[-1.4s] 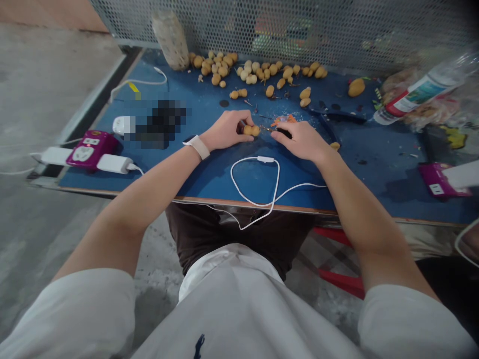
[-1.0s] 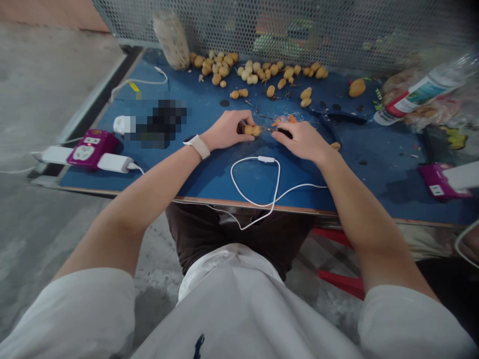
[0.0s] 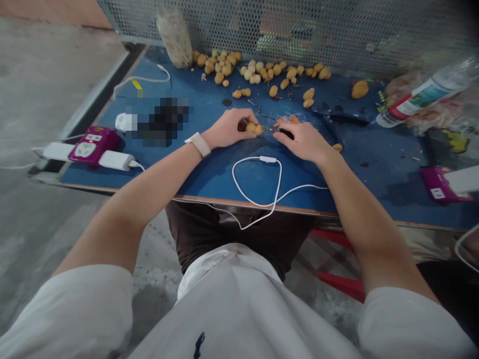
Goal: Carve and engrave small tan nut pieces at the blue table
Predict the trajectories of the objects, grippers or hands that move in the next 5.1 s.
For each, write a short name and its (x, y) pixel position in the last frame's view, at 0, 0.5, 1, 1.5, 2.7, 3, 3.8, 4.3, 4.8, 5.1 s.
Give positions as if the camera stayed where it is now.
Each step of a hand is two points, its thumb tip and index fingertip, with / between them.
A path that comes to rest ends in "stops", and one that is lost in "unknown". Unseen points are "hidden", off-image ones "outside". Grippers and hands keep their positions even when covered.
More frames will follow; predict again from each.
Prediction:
left hand: (260, 138)/(252, 128) (264, 129)/(253, 130) (263, 132)/(255, 131) (261, 132)/(255, 125) (262, 126)/(254, 124) (262, 126)/(254, 126) (262, 116)/(256, 127) stops

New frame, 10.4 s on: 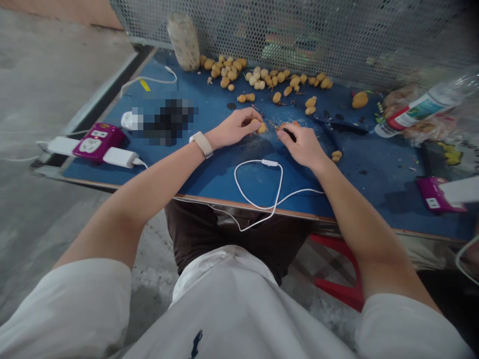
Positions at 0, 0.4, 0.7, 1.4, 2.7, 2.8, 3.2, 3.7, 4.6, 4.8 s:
left hand: (270, 123)/(258, 125) (271, 130)/(254, 127) (267, 139)/(252, 127) (265, 140)/(253, 129) (255, 138)/(254, 130) (256, 137)/(254, 129) (262, 137)/(253, 130) stops

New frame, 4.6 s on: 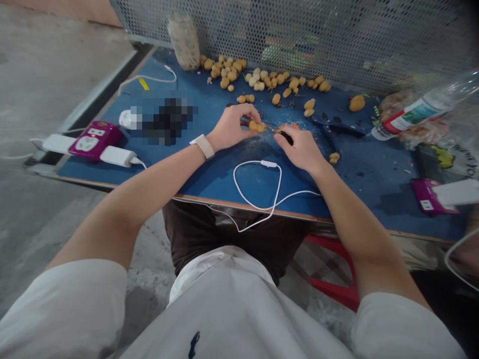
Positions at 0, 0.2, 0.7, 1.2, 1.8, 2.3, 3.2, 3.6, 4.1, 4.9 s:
right hand: (270, 131)/(270, 140) (271, 130)/(270, 140) (269, 131)/(274, 143) (272, 132)/(281, 144) (271, 130)/(281, 143) (271, 130)/(282, 143) (270, 131)/(278, 143) stops

